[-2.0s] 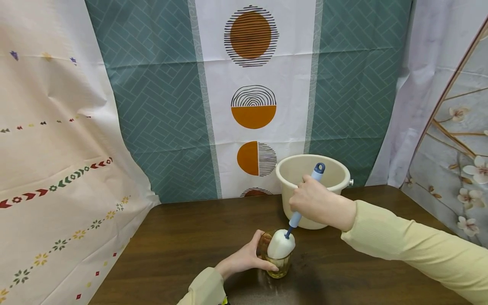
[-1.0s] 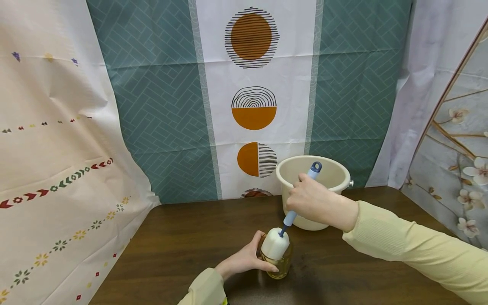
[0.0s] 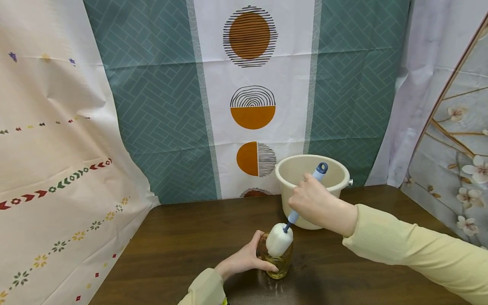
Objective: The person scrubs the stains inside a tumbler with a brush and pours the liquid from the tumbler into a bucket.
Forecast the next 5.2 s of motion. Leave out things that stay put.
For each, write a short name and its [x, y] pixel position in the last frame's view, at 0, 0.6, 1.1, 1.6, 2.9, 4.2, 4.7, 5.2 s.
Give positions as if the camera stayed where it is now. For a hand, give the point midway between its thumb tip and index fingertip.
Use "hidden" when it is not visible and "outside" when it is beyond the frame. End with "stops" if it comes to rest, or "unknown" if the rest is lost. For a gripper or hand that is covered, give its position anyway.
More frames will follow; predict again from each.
sponge brush with blue handle: [294, 215] [295, 218] [295, 218] [292, 217] [292, 225] [290, 229] [291, 228] [290, 224]
right hand: [300, 205] [302, 207] [299, 208] [295, 207] [295, 213] stops

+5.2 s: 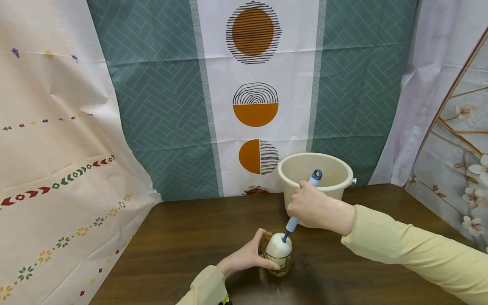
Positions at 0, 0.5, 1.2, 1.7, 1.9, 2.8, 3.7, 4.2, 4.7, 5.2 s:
sponge brush with blue handle: [293, 223] [293, 220] [294, 218] [295, 218] [297, 219] [296, 220] [295, 213] [298, 212] stops
right hand: [296, 213] [296, 210] [301, 206] [302, 206] [303, 206] [301, 209] [301, 207] stops

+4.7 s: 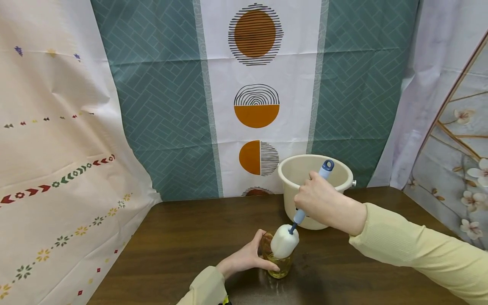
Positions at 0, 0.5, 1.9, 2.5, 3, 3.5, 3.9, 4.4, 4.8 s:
sponge brush with blue handle: [300, 215] [300, 216] [309, 218] [317, 222] [322, 223] [326, 228] [333, 226] [346, 220] [353, 230]
right hand: [306, 206] [304, 208] [314, 217] [322, 221] [327, 221] [334, 232] [339, 231] [353, 226] [360, 234]

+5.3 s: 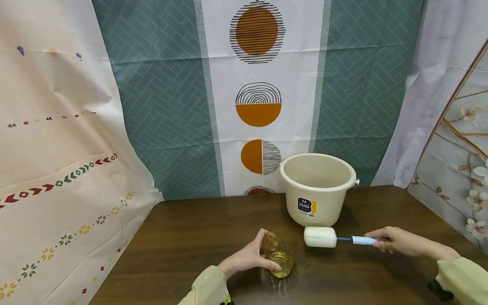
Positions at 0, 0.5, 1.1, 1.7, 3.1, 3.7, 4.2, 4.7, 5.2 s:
sponge brush with blue handle: [361, 241] [363, 249] [364, 254] stops
right hand: [366, 244] [369, 253] [371, 260] [371, 262] [361, 194] [354, 173] [350, 169] stops

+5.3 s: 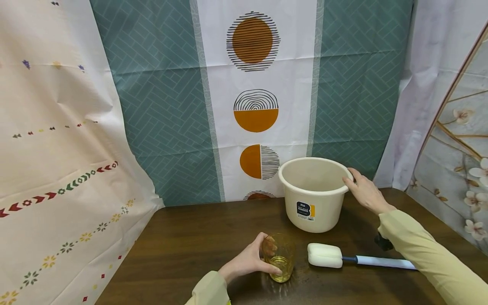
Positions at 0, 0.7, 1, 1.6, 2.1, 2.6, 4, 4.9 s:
amber glass tumbler: [279, 258] [277, 254] [274, 246] [268, 220] [269, 192] [270, 180] [278, 155] [294, 148]
left hand: [274, 257] [273, 250] [271, 243] [265, 216] [267, 186] [268, 174] [277, 154] [299, 142]

